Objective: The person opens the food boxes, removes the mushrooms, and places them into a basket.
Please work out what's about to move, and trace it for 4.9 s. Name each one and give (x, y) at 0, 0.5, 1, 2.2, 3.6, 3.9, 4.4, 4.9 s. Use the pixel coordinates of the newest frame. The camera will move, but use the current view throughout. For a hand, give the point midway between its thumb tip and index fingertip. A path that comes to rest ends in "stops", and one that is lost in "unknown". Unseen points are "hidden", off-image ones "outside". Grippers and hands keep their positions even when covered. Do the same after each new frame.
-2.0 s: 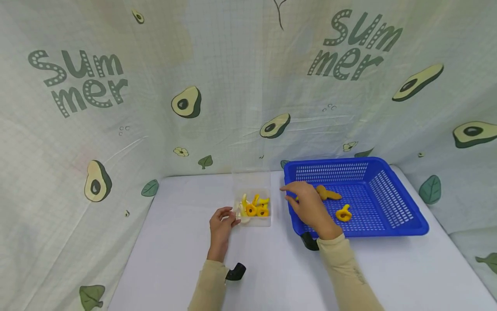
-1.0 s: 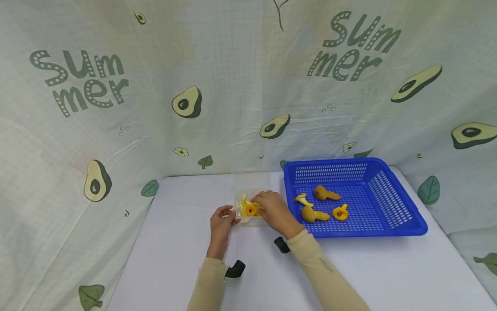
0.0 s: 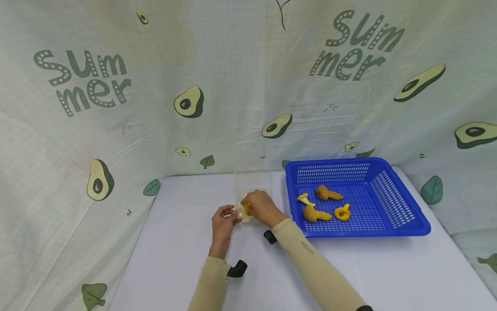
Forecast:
pale yellow trumpet mushroom: (245, 213) (244, 209) (246, 208) (253, 197) (317, 187) (318, 188) (324, 209) (324, 209)
right hand: (245, 209) (245, 213) (245, 213) (261, 200) (327, 195) (331, 196) (328, 198) (288, 199)

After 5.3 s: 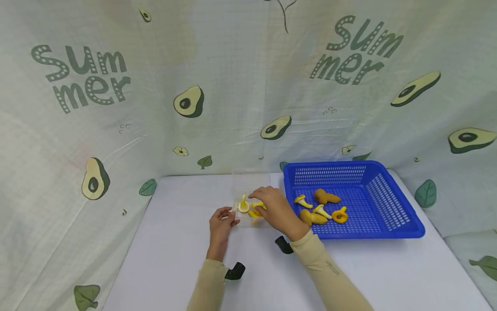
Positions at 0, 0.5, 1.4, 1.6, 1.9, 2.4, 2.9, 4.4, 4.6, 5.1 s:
pale yellow trumpet mushroom: (243, 205) (243, 205) (242, 208) (242, 208) (242, 207) (244, 206) (243, 203) (308, 186) (314, 187) (322, 187)
right hand: (253, 206) (241, 208) (245, 209) (245, 209) (244, 207) (247, 206) (247, 203) (313, 188) (319, 188) (327, 188)

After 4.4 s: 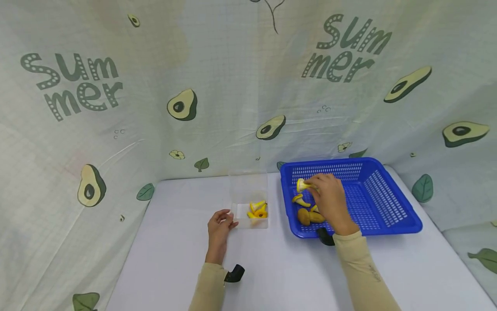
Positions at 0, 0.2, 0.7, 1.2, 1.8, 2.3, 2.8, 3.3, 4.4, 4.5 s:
pale yellow trumpet mushroom: (304, 185) (310, 186) (317, 186) (306, 202) stops
right hand: (309, 187) (315, 187) (323, 187) (321, 183) (302, 188) (263, 206) (254, 213) (256, 214) stops

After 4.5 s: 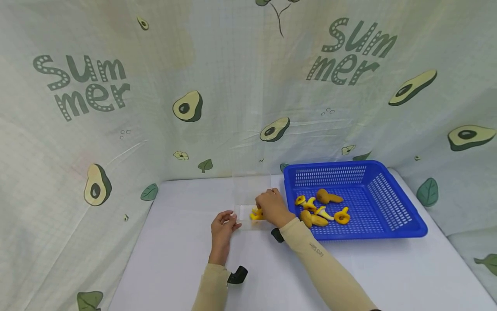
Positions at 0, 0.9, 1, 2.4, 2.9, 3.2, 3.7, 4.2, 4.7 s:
yellow mushroom with orange cap: (260, 213) (279, 194) (287, 192) (342, 198) (332, 208) stops
right hand: (261, 212) (283, 199) (292, 197) (350, 198) (348, 199) (340, 198) (287, 207) (255, 216) (247, 215)

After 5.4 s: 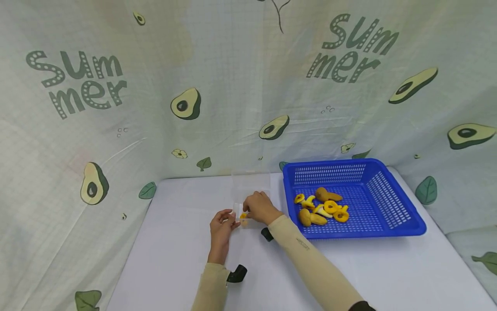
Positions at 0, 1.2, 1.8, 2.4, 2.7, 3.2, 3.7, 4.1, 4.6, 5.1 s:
yellow mushroom with orange cap: (245, 215) (244, 214) (258, 199) (303, 186) (311, 182) (310, 179) (317, 183) (323, 187) stops
right hand: (246, 217) (245, 215) (261, 198) (308, 186) (316, 180) (312, 177) (300, 180) (282, 185) (264, 192) (249, 199)

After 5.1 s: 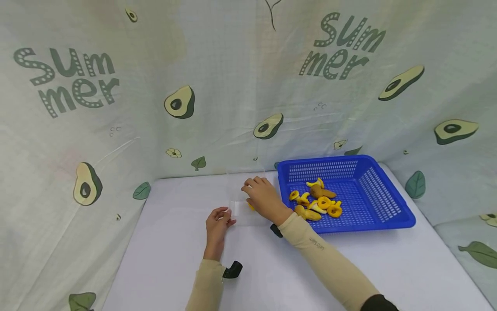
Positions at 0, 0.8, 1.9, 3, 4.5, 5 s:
yellow mushroom with orange cap: (251, 206) hidden (249, 204) (294, 184) (307, 179) (302, 185)
right hand: (245, 197) (246, 201) (251, 203) (297, 193) (311, 178) (306, 175)

